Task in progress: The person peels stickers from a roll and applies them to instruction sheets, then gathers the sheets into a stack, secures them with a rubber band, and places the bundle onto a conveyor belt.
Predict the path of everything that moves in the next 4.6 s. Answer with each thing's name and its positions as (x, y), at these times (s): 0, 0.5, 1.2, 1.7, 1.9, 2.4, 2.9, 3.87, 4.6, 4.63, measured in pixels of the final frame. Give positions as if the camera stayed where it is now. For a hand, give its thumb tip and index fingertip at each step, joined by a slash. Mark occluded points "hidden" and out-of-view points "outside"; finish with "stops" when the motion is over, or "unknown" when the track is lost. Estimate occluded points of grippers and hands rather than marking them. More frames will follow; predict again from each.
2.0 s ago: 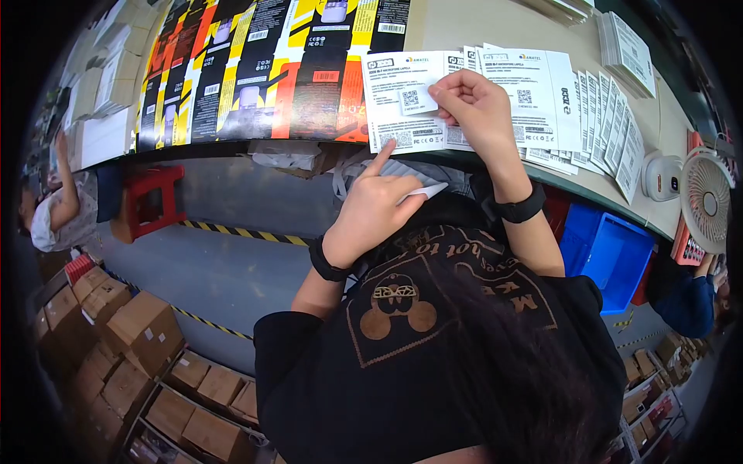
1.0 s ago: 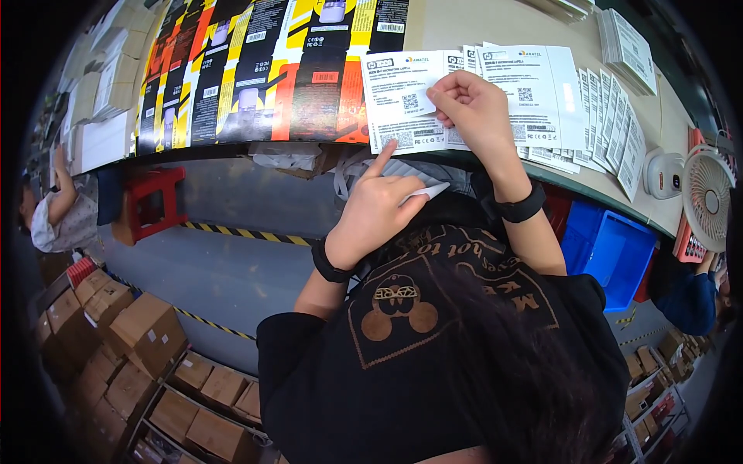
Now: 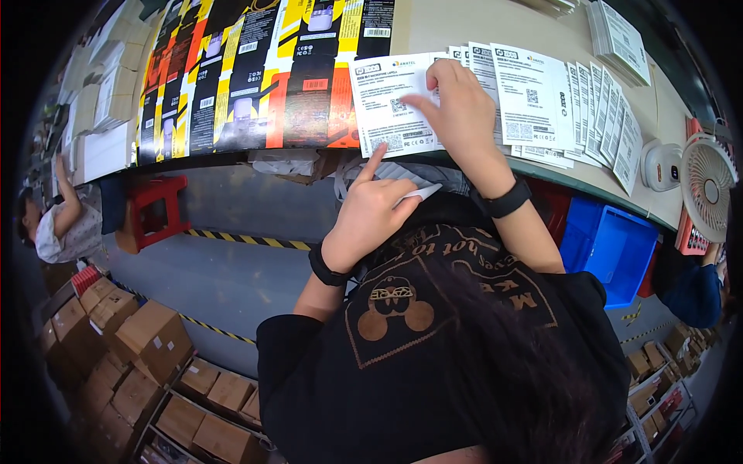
strip of QR code stickers: (423, 191) (422, 191) (363, 151) (381, 153) (382, 161) (383, 161) (362, 150) (396, 141) (425, 177) (427, 180)
left hand: (417, 196)/(411, 196) (413, 196)/(410, 195) (335, 157)/(332, 128) (376, 164)/(376, 138) (376, 158)/(372, 140) (383, 156)/(378, 153) (334, 123)/(342, 121) (380, 102)/(392, 111) (420, 168)/(409, 165) (422, 170)/(411, 167)
right hand: (410, 96)/(436, 86) (397, 88)/(418, 84) (397, 183)/(388, 168) (394, 169)/(392, 159) (398, 163)/(395, 153) (402, 147)/(396, 132) (592, 99)/(594, 80) (530, 121)/(526, 86) (445, 126)/(406, 104) (447, 124)/(408, 104)

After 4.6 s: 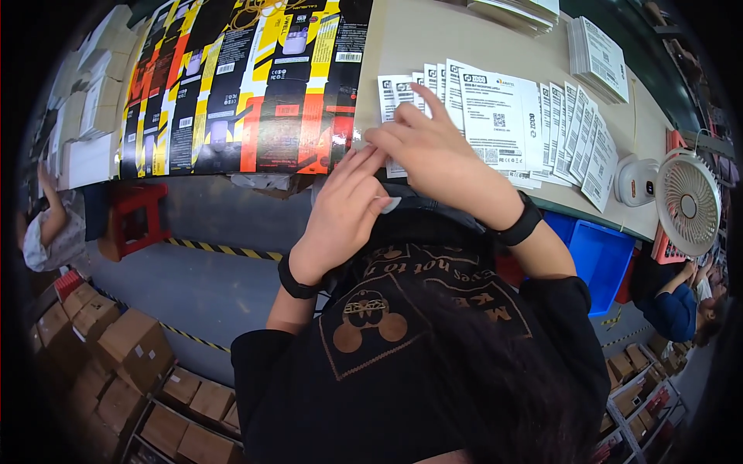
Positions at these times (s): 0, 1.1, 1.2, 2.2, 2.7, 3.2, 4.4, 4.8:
strip of QR code stickers: (389, 204) (342, 198) (344, 200) (397, 201) (398, 210) (398, 211) (326, 186) (372, 147)
QR code sticker: hidden hidden (347, 198) (396, 125) (387, 144) (386, 143) (381, 132) hidden
left hand: (384, 195)/(374, 192) (342, 199)/(336, 198) (339, 189)/(335, 192) (392, 204)/(376, 211) (391, 212)/(378, 219) (391, 213)/(376, 220) (291, 167)/(314, 157) (364, 95)/(382, 96)
right hand: (410, 149)/(372, 131) (398, 185)/(392, 165) (383, 197)/(380, 175) (411, 118)/(417, 121) (399, 132)/(407, 137) (399, 134)/(407, 137) (602, 159)/(606, 147) (577, 170)/(600, 157)

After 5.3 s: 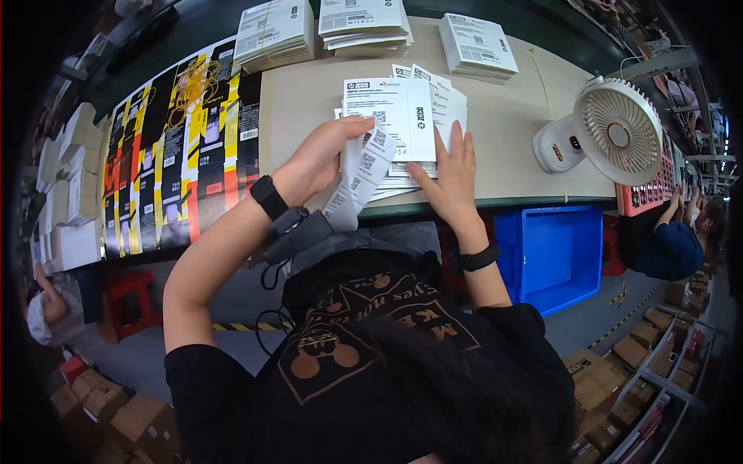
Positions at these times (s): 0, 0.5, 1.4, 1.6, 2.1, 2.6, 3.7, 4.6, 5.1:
strip of QR code stickers: (362, 172) (373, 168) (379, 185) (367, 195) (305, 194) (141, 303) (190, 281) (213, 241) (224, 249)
batch of white instruction sheets: (401, 125) (407, 115) (400, 121) (393, 146) (382, 153) (393, 153) (420, 139) (397, 145) (397, 145)
left hand: (374, 121)/(386, 127) (377, 126)/(385, 135) (381, 169)/(386, 153) (365, 187)/(372, 172) (292, 183)/(297, 169) (107, 322)/(107, 312) (172, 288)/(166, 278) (194, 219)/(190, 211) (205, 231)/(201, 225)
right hand: (414, 163)/(435, 127) (458, 127)/(487, 108) (394, 162)/(455, 92) (414, 148)/(503, 96) (384, 166)/(420, 119) (416, 156)/(437, 122) (444, 141)/(453, 117) (419, 151)/(434, 118) (419, 150)/(434, 117)

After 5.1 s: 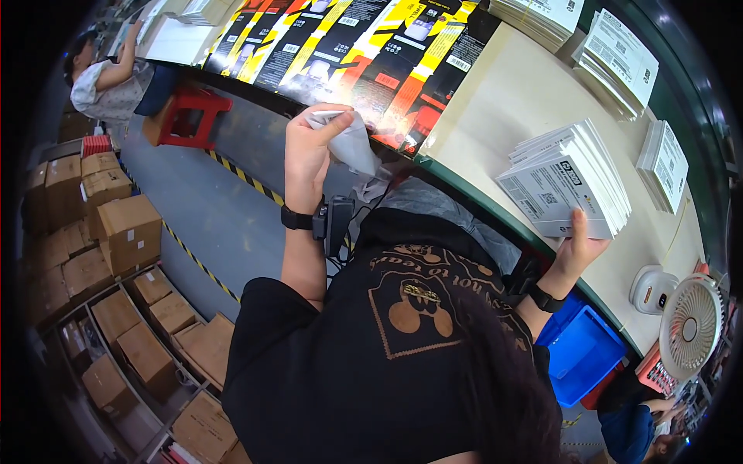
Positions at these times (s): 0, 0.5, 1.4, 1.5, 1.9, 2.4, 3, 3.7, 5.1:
strip of QR code stickers: (351, 142) (304, 118) (315, 121) stops
batch of white instruction sheets: (565, 186) (564, 185) (649, 207) (671, 204) (660, 149) (657, 171) (609, 220) (570, 171) (542, 138)
short stack of white instruction sheets: (663, 165) (663, 165) (663, 165) (660, 164) (647, 162) (646, 184) (630, 212) (584, 164) (557, 127)
left hand: (347, 113)/(346, 104) (309, 107)/(308, 110) (412, 72)/(418, 45) (569, 146)/(581, 122) (656, 151)/(644, 146) (653, 173)/(652, 167) (590, 231)/(626, 161) (534, 176)/(604, 132) outside
right hand: (580, 207)/(606, 192) (578, 209)/(602, 196) (670, 216)/(682, 209) (695, 213)/(700, 205) (672, 151)/(676, 158) (683, 177)/(669, 162) (606, 254)/(646, 234) (543, 195)/(621, 169) (525, 173)/(586, 145)

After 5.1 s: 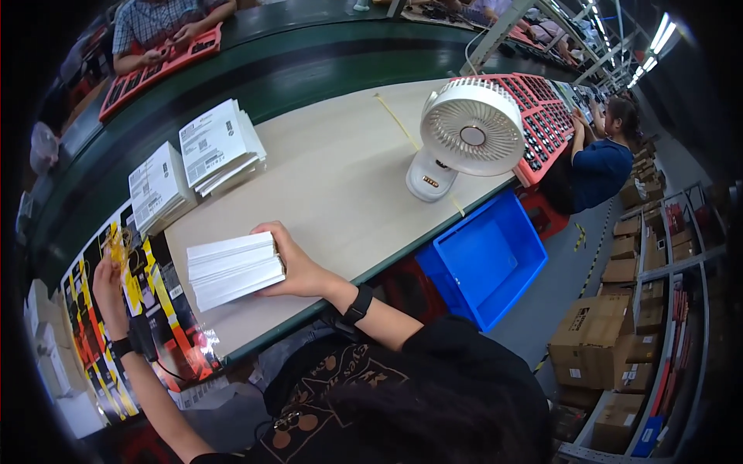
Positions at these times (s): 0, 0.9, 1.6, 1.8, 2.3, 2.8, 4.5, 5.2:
batch of white instruction sheets: (236, 270) (235, 266) (221, 284) (225, 296) (224, 282) (231, 281) (117, 186) (114, 169)
short stack of white instruction sheets: (232, 253) (233, 246) (220, 256) (221, 257) (224, 258) (228, 255) (131, 208) (124, 185)
banded stack of white instruction sheets: (160, 188) (160, 188) (160, 188) (160, 188) (160, 188) (160, 188) (160, 188) (137, 196)
yellow rubber band: (116, 246) (197, 281) (211, 272) (213, 284) (277, 294) (253, 287) (126, 177) (120, 174)
left hand: (107, 260)/(112, 257) (220, 307)/(176, 224) (229, 288)/(195, 214) (228, 284)/(194, 213) (229, 288)/(204, 230) (228, 286)/(205, 239) (112, 177)/(124, 175) (99, 177)/(117, 169)
right hand: (259, 294)/(254, 230) (267, 287)/(264, 220) (244, 258)/(227, 199) (210, 279)/(199, 266) (341, 287)/(357, 269) (298, 235)/(311, 243) (199, 207)/(202, 192) (159, 199)/(161, 166)

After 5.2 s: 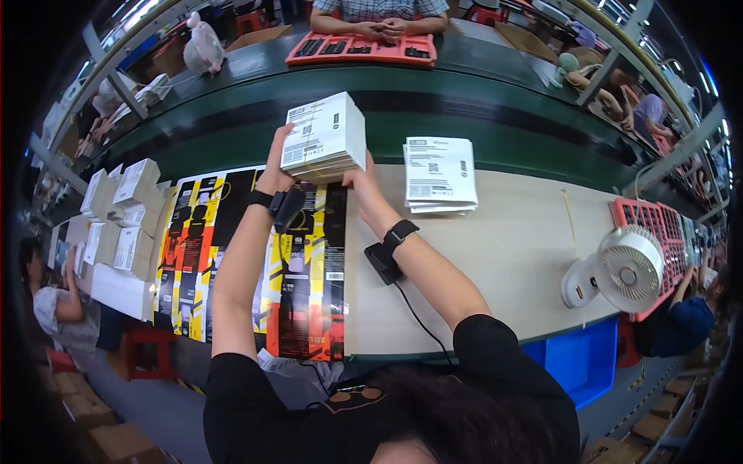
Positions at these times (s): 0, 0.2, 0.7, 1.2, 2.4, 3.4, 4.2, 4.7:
batch of white instruction sheets: (324, 131) (314, 104) (288, 108) stops
short stack of white instruction sheets: (326, 151) (316, 122) (290, 124) stops
banded stack of white instruction sheets: (327, 166) (318, 137) (293, 137) stops
tall stack of white instruction sheets: (440, 175) (440, 175) (440, 175) (434, 175) (418, 254) (402, 250) stops
yellow rubber band: (311, 132) (301, 108) (288, 111) hidden hidden hidden hidden hidden
yellow rubber band: hidden hidden hidden hidden hidden (280, 208) (356, 226) (361, 233)
left hand: (291, 124)/(312, 127) (285, 100)/(301, 102) (268, 95)/(255, 96) (425, 167)/(426, 167) (424, 270)/(448, 217) (301, 217)/(291, 217) (358, 242)/(355, 207) (381, 260)/(379, 209)
right hand: (345, 180)/(355, 150) (333, 150)/(350, 126) (292, 193)/(319, 140) (449, 161)/(446, 174) (428, 274)/(446, 201) (414, 268)/(427, 218) (416, 268)/(429, 216) (420, 263)/(433, 211)

